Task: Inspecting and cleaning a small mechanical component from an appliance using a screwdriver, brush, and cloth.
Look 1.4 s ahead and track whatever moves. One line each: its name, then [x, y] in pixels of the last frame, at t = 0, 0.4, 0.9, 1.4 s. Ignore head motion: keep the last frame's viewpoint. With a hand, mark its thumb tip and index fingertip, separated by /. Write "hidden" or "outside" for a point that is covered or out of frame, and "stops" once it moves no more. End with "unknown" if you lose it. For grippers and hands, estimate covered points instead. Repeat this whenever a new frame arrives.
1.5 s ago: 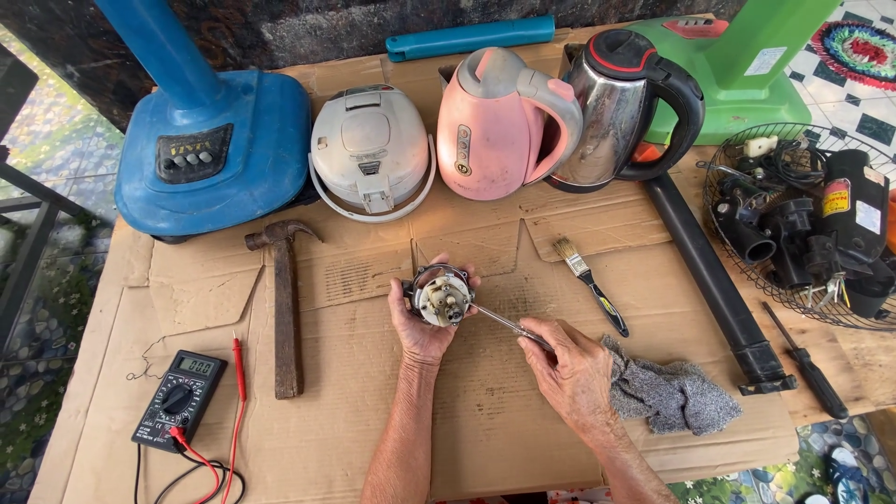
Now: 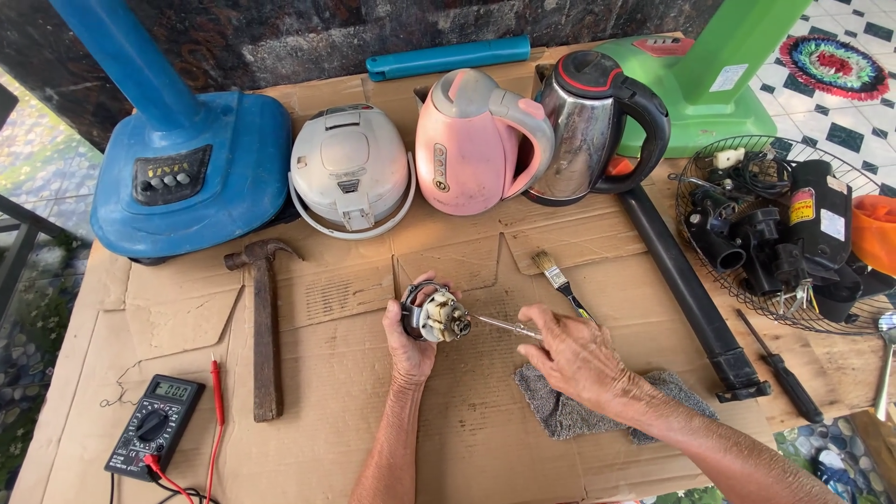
small round white and black mechanical component: [437, 314] [435, 313] [437, 311] [409, 299]
left hand: [390, 300]/[431, 272] [389, 299]/[433, 274] [387, 300]/[431, 272] [358, 300]/[406, 265]
right hand: [526, 344]/[520, 320] [525, 340]/[523, 331] [527, 326]/[528, 332] [514, 342]/[513, 327]

